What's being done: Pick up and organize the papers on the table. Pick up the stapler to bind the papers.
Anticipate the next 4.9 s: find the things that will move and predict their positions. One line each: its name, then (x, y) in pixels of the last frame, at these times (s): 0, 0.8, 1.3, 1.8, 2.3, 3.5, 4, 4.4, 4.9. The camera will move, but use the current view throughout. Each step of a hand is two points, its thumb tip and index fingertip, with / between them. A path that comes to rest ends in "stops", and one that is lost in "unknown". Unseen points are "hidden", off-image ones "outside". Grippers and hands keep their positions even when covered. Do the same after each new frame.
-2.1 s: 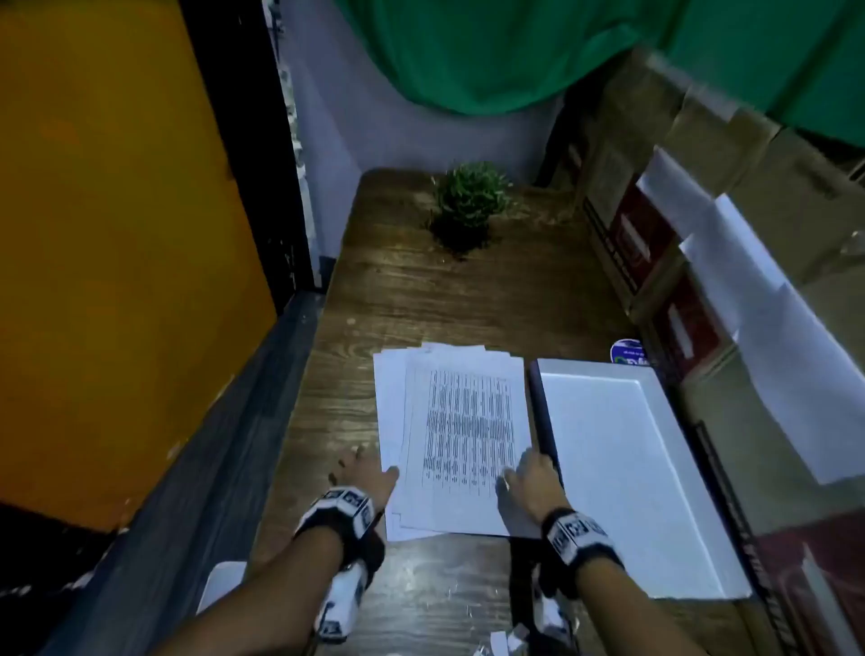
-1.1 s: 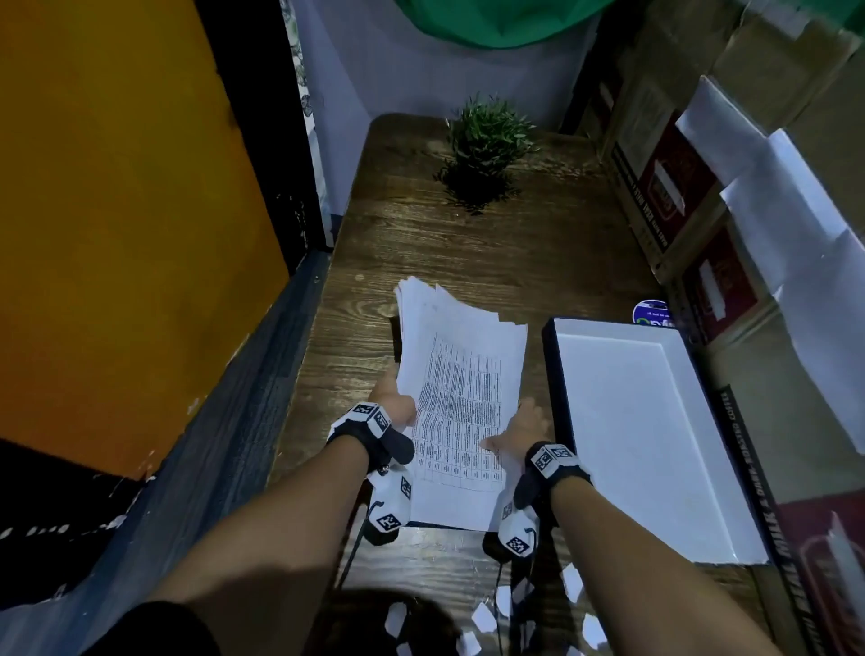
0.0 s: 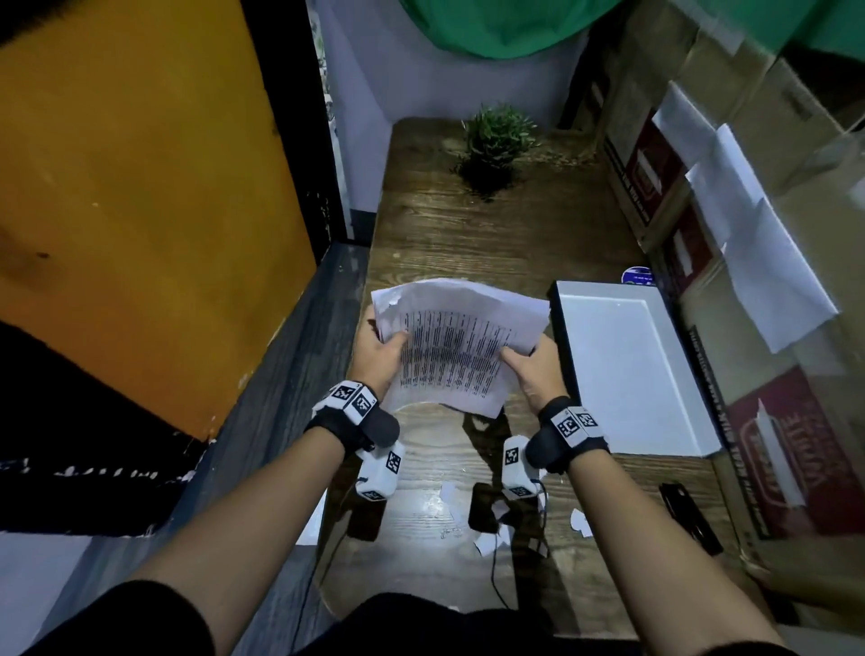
stack of printed papers: (456, 346) (445, 353) (440, 352) (439, 358) (442, 357) (459, 336) (468, 334) (461, 335) (461, 340)
black stapler: (689, 517) (689, 517) (689, 517) (689, 517) (689, 517) (677, 502) (611, 357) (504, 265) (481, 268)
left hand: (409, 330)/(391, 304) (391, 328)/(386, 302) (394, 332)/(376, 299) (387, 335)/(382, 304) (389, 325)/(385, 302) (421, 305)/(418, 281) (430, 301)/(430, 280) (433, 310)/(434, 280) (439, 310)/(435, 281)
right hand: (502, 352)/(504, 333) (502, 338)/(505, 316) (493, 343)/(497, 322) (496, 338)/(499, 311) (497, 329)/(499, 308) (660, 519)/(675, 501) (585, 335)/(602, 322) (476, 227)/(488, 231) (456, 228)/(470, 237)

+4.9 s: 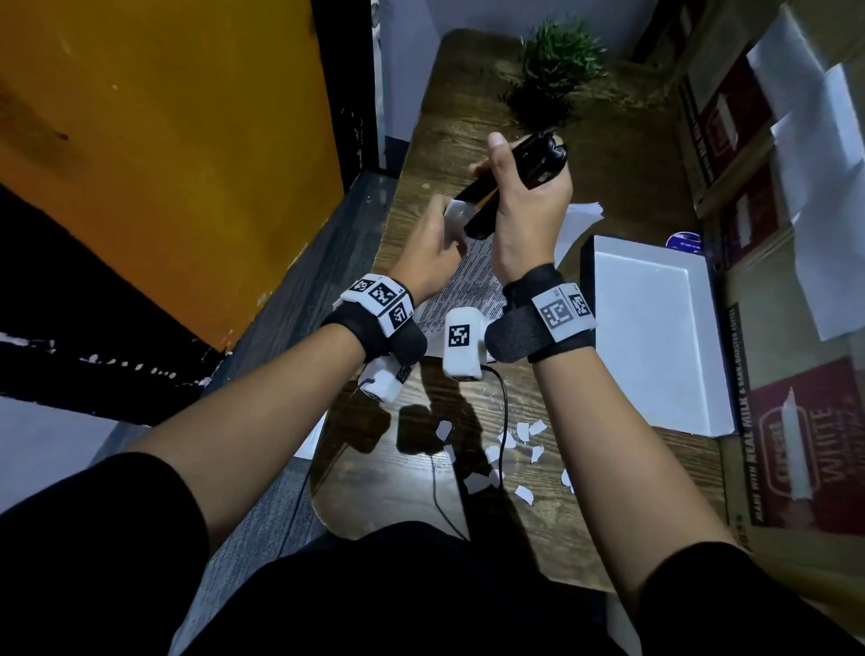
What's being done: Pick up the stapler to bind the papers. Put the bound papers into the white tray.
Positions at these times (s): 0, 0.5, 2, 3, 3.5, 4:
stack of printed papers: (480, 277) (479, 285) (510, 264) (655, 332) (645, 331) (640, 326)
black stapler: (515, 181) (515, 184) hidden (682, 493) stops
left hand: (462, 241)/(462, 209) (465, 253)/(466, 208) (485, 217)/(502, 195) (630, 346)/(612, 323) (628, 352)/(602, 317) unknown
right hand: (493, 142)/(508, 155) (498, 145)/(508, 163) (611, 378)/(630, 352) (692, 380)/(699, 373) (691, 371)/(704, 361) unknown

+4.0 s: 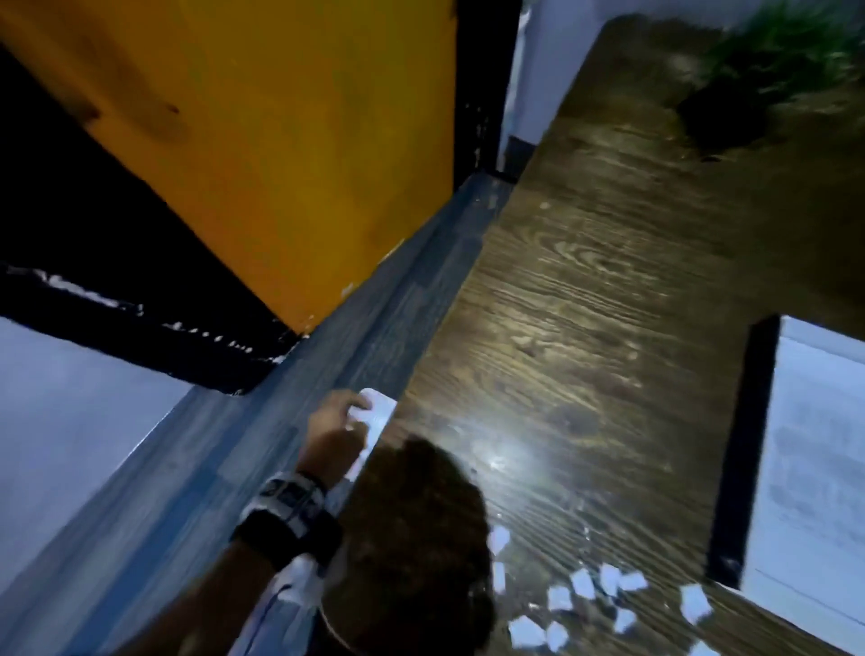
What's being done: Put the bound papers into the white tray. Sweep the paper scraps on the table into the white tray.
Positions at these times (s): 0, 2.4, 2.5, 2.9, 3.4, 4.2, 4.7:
white paper scraps: (588, 602) (588, 602) (588, 602) (541, 539) (520, 520) (515, 570) (515, 570)

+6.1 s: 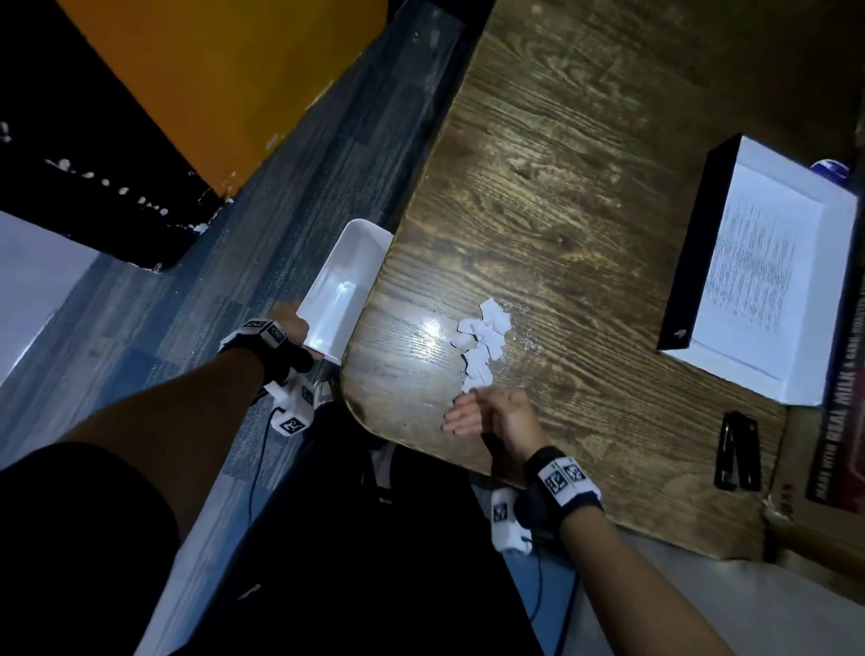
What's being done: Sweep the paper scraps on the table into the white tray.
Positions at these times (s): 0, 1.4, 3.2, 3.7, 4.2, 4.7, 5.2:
white plastic bin: (343, 289) (347, 274) (347, 275) (343, 273) (344, 266) (344, 280) (342, 262)
white paper scraps: (481, 345) (490, 309) (419, 289) (351, 264) hidden hidden hidden
left hand: (293, 324)/(290, 301) (303, 309)/(307, 295) (293, 313)/(295, 299) (293, 316)/(301, 305) (295, 327)/(305, 325) (302, 321)/(308, 312) (304, 308)/(309, 312)
right hand: (474, 393)/(456, 411) (519, 340)/(562, 332) (438, 315)/(480, 293) (330, 291)/(364, 259) (327, 285)/(310, 278) (466, 296)/(510, 280) (300, 305)/(310, 290)

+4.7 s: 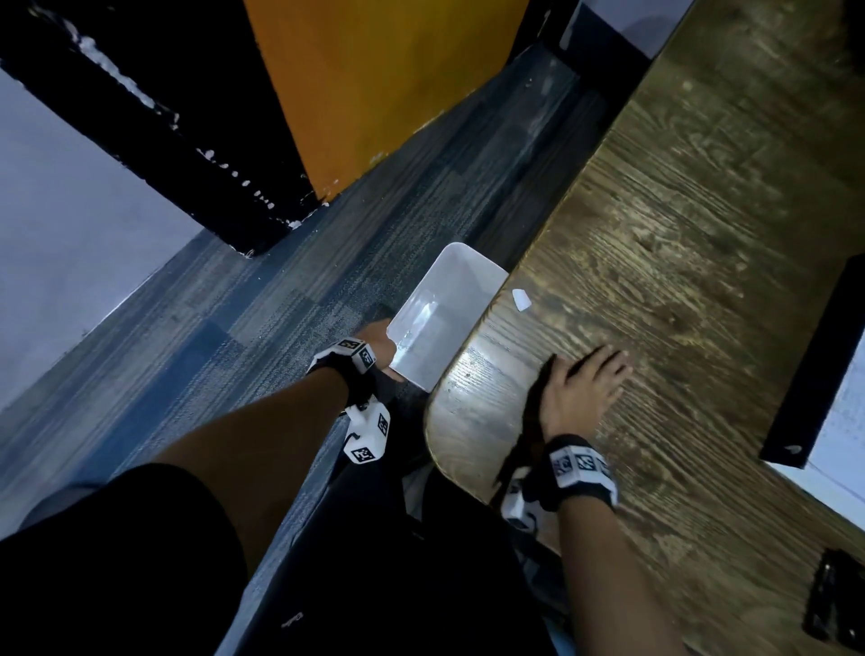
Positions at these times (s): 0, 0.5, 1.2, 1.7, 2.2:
white plastic bin: (443, 314) (448, 297) (432, 323) (434, 311) (430, 322)
left hand: (396, 346)/(400, 336) (403, 334)/(404, 338) (372, 348)/(387, 329) (378, 349)/(386, 341) (363, 340)/(382, 321)
right hand: (566, 358)/(613, 351) (401, 331)/(410, 318) (571, 363)/(615, 355) (423, 347)/(416, 337) (458, 412)/(466, 460)

